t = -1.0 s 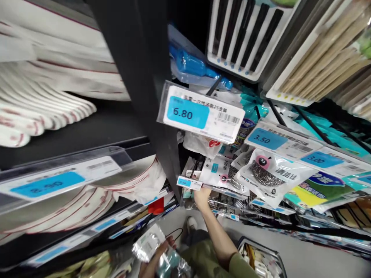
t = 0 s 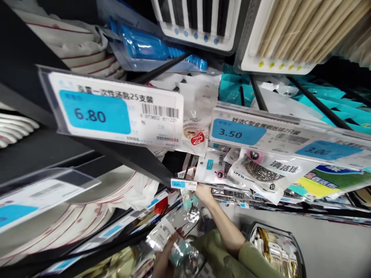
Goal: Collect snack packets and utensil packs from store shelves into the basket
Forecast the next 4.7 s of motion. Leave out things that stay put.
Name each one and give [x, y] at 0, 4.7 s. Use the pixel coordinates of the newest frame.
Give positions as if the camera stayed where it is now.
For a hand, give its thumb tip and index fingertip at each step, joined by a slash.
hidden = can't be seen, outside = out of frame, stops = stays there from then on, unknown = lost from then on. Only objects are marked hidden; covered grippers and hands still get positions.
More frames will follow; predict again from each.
bunch of teal utensil packs: [176, 247] [189, 241]
left hand: [178, 233]/[176, 229] [185, 223]/[186, 213]
right hand: [189, 175]/[190, 174] [196, 213]/[201, 209]

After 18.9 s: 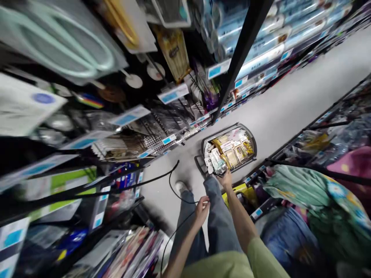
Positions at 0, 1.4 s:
left hand: [210, 203]/[208, 199] [205, 178]/[207, 173]

